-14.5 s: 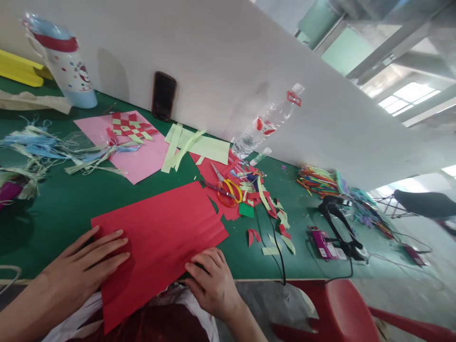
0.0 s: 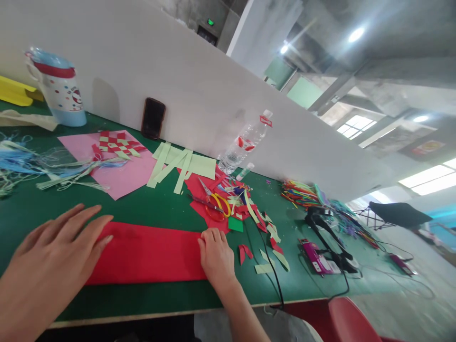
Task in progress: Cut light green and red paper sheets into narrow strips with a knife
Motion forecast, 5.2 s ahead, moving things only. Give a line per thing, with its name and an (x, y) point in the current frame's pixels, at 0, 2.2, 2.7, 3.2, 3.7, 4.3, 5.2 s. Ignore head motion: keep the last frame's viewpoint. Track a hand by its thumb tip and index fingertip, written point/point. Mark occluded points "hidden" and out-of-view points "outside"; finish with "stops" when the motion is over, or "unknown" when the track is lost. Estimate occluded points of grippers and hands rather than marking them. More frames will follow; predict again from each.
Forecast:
red paper sheet: (148, 254) (150, 300) (139, 283) (143, 279) stops
right hand: (203, 239)/(200, 240) (215, 252)/(208, 260) (211, 241)/(205, 246) (210, 242)/(205, 248) (210, 241)/(205, 246) (211, 240)/(207, 246) (211, 242)/(208, 243)

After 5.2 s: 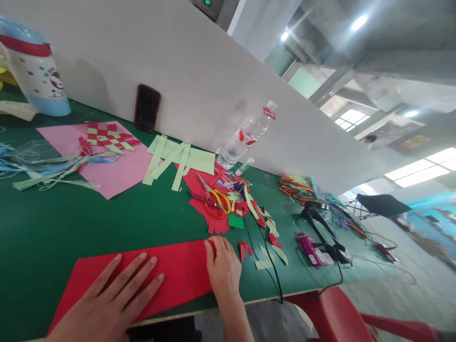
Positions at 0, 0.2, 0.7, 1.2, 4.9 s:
red paper sheet: (140, 282) (140, 282) (141, 283) (140, 284) (150, 269)
left hand: (146, 331)/(163, 278) (143, 313)/(162, 279) (145, 331)/(163, 292) (138, 334)/(152, 278) (114, 292)/(132, 260)
right hand: (212, 240)/(208, 241) (210, 246)/(213, 229) (135, 304)/(136, 278) (147, 313)/(164, 263) (210, 248)/(206, 257)

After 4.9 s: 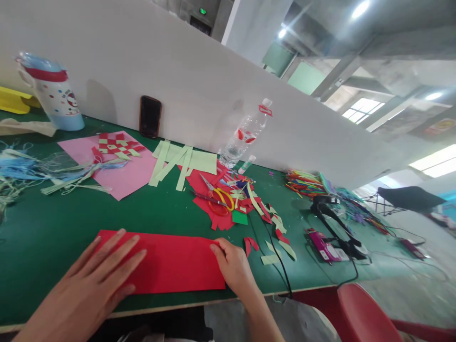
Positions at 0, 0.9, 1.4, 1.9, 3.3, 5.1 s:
red paper sheet: (158, 263) (153, 264) (152, 266) (146, 245) (155, 248) (159, 246)
light green paper sheet: (187, 158) (187, 158) (187, 158) (187, 158) (187, 158) (251, 152)
left hand: (127, 283)/(141, 254) (136, 299)/(147, 261) unknown
right hand: (214, 243)/(211, 252) (134, 295)/(146, 251) (167, 290)/(178, 245) (161, 283)/(175, 242) (211, 207)/(206, 200) (282, 162)/(280, 164)

